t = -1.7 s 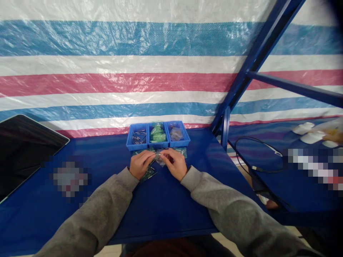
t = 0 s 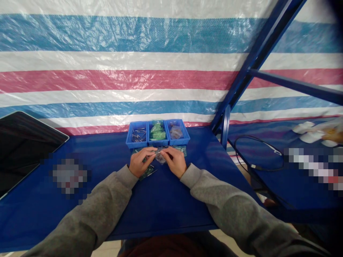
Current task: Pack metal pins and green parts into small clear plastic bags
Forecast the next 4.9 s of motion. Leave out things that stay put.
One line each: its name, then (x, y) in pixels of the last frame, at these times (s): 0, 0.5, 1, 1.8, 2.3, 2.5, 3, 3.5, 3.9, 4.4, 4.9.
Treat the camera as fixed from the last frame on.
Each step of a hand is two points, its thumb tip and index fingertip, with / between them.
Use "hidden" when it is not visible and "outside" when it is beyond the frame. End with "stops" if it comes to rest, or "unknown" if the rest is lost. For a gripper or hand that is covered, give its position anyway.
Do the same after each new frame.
left hand: (154, 157)/(155, 155) (154, 156)/(153, 156) (153, 155)/(151, 156) (152, 153)/(153, 150) (152, 154)/(156, 149) (151, 154)/(156, 147) (150, 154)/(156, 150) (152, 154)/(153, 150) (153, 155)/(155, 150) (152, 153)/(154, 151) (152, 154)/(154, 154)

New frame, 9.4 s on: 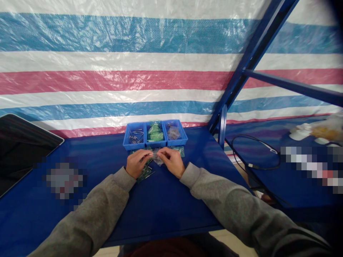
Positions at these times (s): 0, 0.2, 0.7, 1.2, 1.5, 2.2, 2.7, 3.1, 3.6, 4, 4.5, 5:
left hand: (152, 157)/(153, 155) (152, 157)/(152, 156) (151, 157)/(151, 156) (149, 155)/(149, 156) (151, 155)/(153, 152) (142, 150)/(147, 145) (138, 144)/(140, 138) (145, 151)/(149, 149) (150, 156)/(153, 154) stops
right hand: (159, 154)/(158, 156) (158, 155)/(157, 156) (159, 154)/(157, 156) (160, 154)/(158, 155) (161, 154)/(158, 155) (162, 155)/(158, 155) (159, 159)/(156, 159) (152, 175)/(153, 173) (159, 157)/(158, 159) (160, 156)/(159, 155) stops

